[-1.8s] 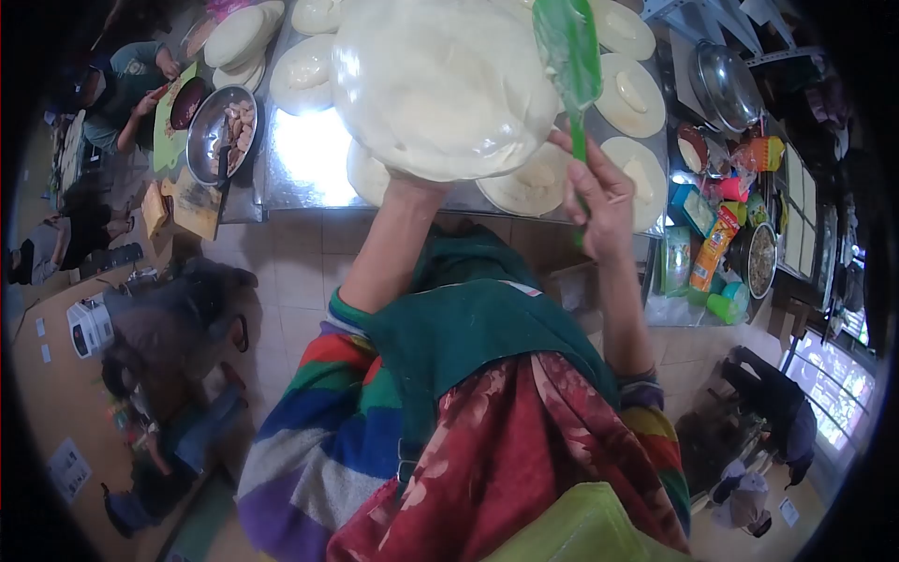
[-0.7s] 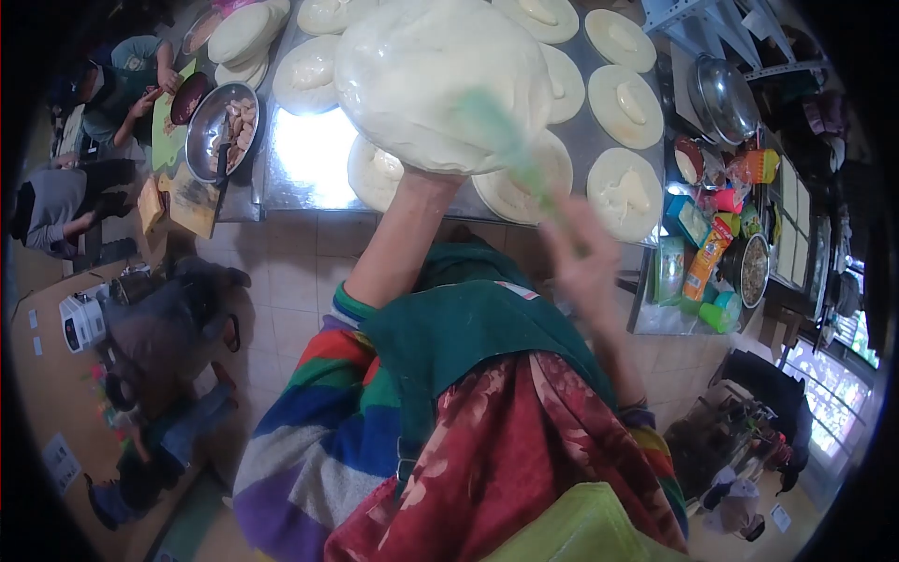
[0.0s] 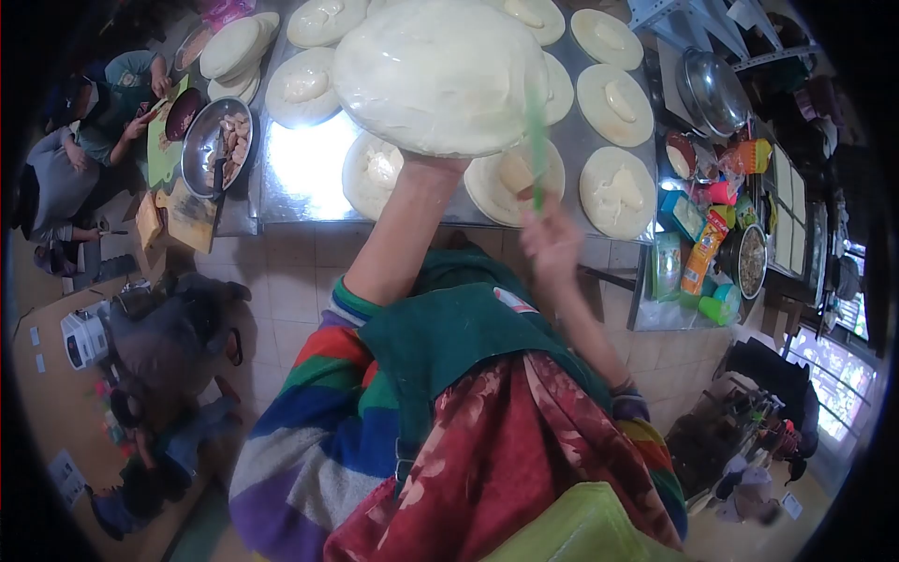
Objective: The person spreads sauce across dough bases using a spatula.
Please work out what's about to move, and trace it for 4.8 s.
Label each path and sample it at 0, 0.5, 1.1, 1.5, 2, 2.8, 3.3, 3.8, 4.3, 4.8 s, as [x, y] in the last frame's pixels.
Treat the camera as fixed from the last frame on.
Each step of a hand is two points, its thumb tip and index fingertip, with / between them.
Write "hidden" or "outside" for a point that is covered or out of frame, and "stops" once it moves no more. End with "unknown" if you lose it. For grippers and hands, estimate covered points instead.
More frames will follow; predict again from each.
green spatula: [537, 140] [618, 119] [604, 133] [600, 130] [589, 126] [519, 177] [603, 143] [503, 221] [522, 166] [490, 202]
right hand: [528, 213]/[525, 191] [595, 173]/[601, 138] [583, 198]/[595, 161] [582, 180]/[580, 142] [597, 196]/[601, 163] [576, 234]/[571, 200] [608, 212]/[612, 179] [555, 260]/[548, 230] [549, 227]/[549, 187] [523, 250]/[517, 219]

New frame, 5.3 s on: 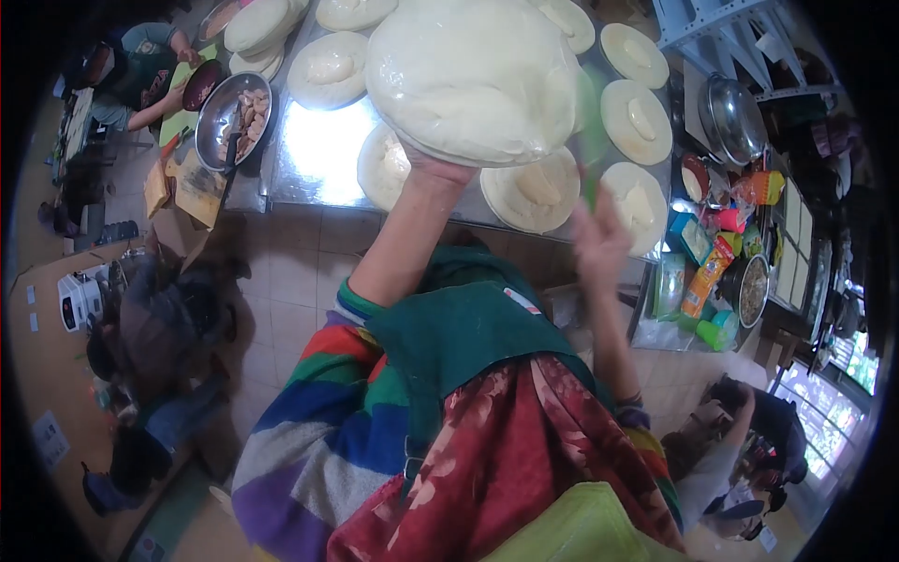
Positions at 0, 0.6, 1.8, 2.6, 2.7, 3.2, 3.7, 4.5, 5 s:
green spatula: [591, 140] [553, 125] [454, 103] [439, 153] [445, 156] [456, 154] [455, 132] [467, 112] [440, 232]
round dough base with sauce: [472, 76] [438, 71] [311, 160] stops
round dough base with sauce: [385, 167] [385, 167] [385, 167] [385, 167] [385, 167] [415, 157] [422, 148] [451, 154] [447, 154]
left hand: [389, 83]/[450, 45] [370, 84]/[426, 37] [267, 198]/[270, 195] [371, 203]/[387, 209] [368, 203]/[386, 208] [381, 146]/[413, 133] [377, 151]/[410, 127] [405, 156]/[438, 132] [422, 153]/[433, 132]
right hand: [572, 208]/[586, 174] [534, 199]/[543, 166] [448, 131]/[446, 116] [468, 183]/[461, 162] [472, 182]/[466, 164] [481, 179]/[473, 162] [499, 169]/[484, 141] [524, 169]/[508, 149] [522, 250]/[496, 232]

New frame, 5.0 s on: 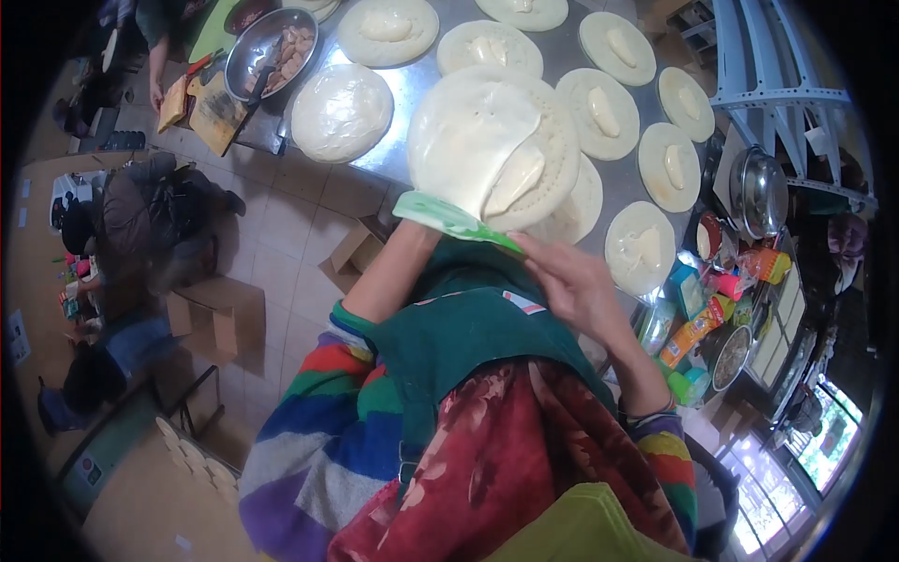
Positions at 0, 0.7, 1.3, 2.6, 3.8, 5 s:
green spatula: [464, 225] [509, 206] [629, 249] [544, 243] [593, 168] [580, 186]
round dough base with sauce: [492, 148] [489, 145] hidden hidden [504, 95] hidden
left hand: [467, 139]/[481, 121] [457, 121]/[492, 106] unknown
right hand: [541, 265]/[521, 241] [559, 263]/[551, 232] [631, 286]/[616, 262] [580, 296]/[580, 264] [571, 256]/[575, 219] [586, 244]/[595, 207]

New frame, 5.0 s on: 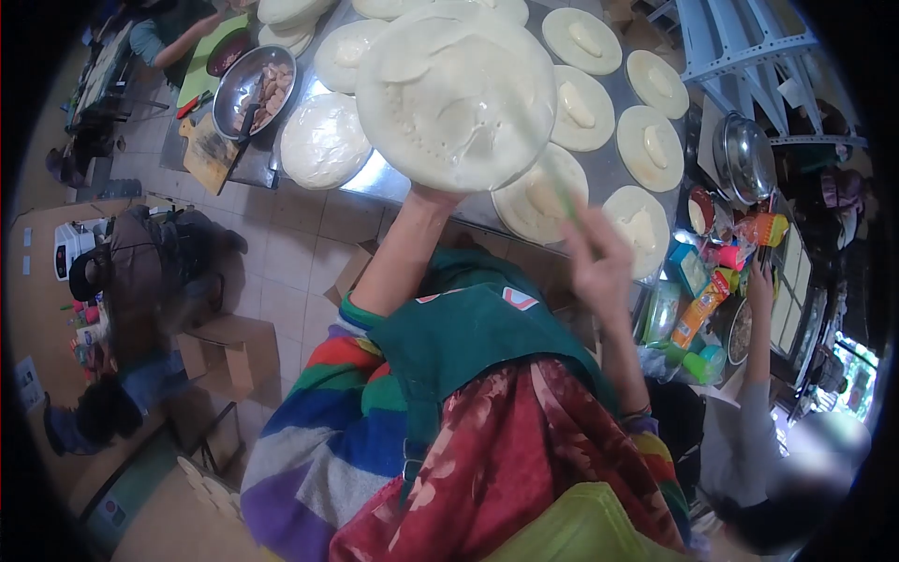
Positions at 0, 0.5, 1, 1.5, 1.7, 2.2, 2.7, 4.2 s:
green spatula: [551, 171] [535, 130] [465, 185] [503, 174] [477, 201] [522, 172] [484, 222] [467, 241]
right hand: [565, 226]/[568, 189] [560, 177]/[552, 141] [538, 237]/[522, 205] [565, 230]/[555, 196] [548, 254]/[532, 222] [580, 240]/[570, 206] [552, 265]/[536, 233] [499, 275]/[492, 245]

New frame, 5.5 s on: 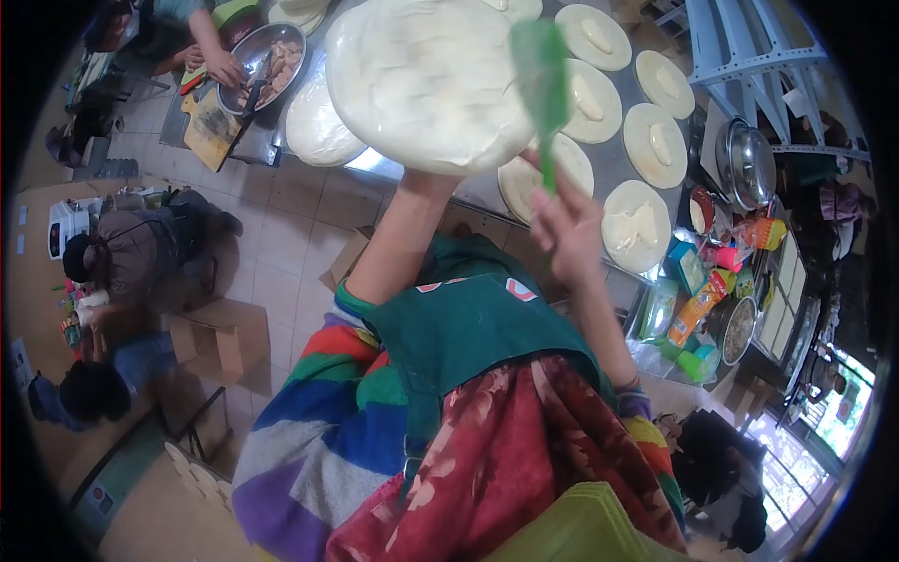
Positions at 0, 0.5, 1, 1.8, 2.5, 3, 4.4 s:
green spatula: [542, 105] [538, 152] [471, 173] [423, 186] [502, 141] [482, 218] [581, 143]
round dough base with sauce: [435, 84] hidden hidden hidden hidden [468, 123] [424, 130]
right hand: [531, 199]/[531, 160] [545, 215]/[550, 176] [495, 223]/[496, 189] [517, 212]/[489, 175] [572, 197]/[560, 160] [555, 251]/[537, 225] [576, 189]/[573, 161]

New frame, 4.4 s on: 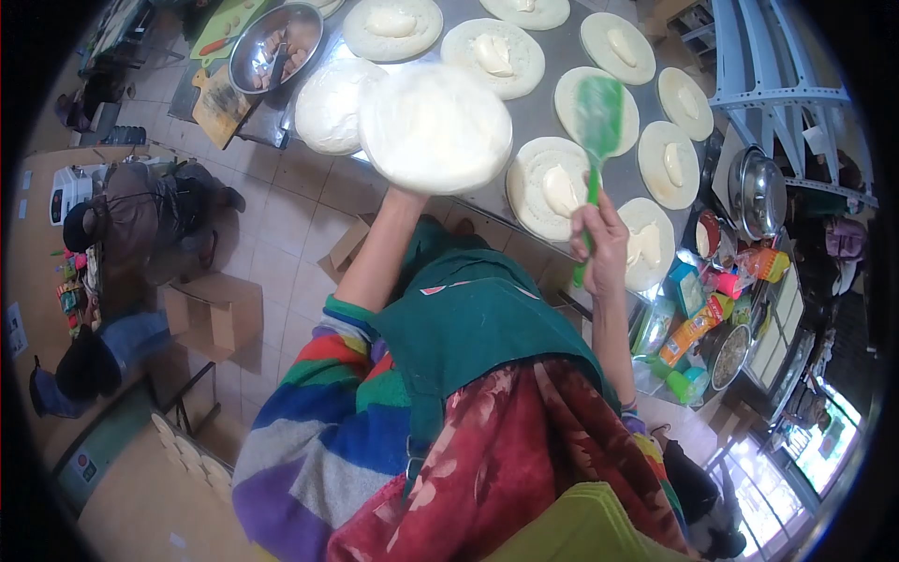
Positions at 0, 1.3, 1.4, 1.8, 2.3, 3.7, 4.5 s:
green spatula: [596, 162] [549, 222] [593, 211] [602, 224] [568, 223] [572, 189] [573, 223]
round dough base with sauce: [435, 129] [456, 143] stops
round dough base with sauce: [552, 188] [552, 188] [552, 188] [570, 189] [567, 193] [578, 185] [556, 161]
left hand: [397, 112]/[435, 88] [506, 215]/[512, 208] [510, 212]/[514, 207] [526, 182]/[541, 190] [560, 159]/[587, 170] [560, 149]/[587, 148] [526, 128]/[560, 129]
right hand: [585, 208]/[586, 178] [566, 258]/[562, 236] [600, 256]/[599, 234] [602, 257]/[608, 238] [569, 270]/[578, 247] [603, 253]/[604, 223] [604, 280]/[609, 250]

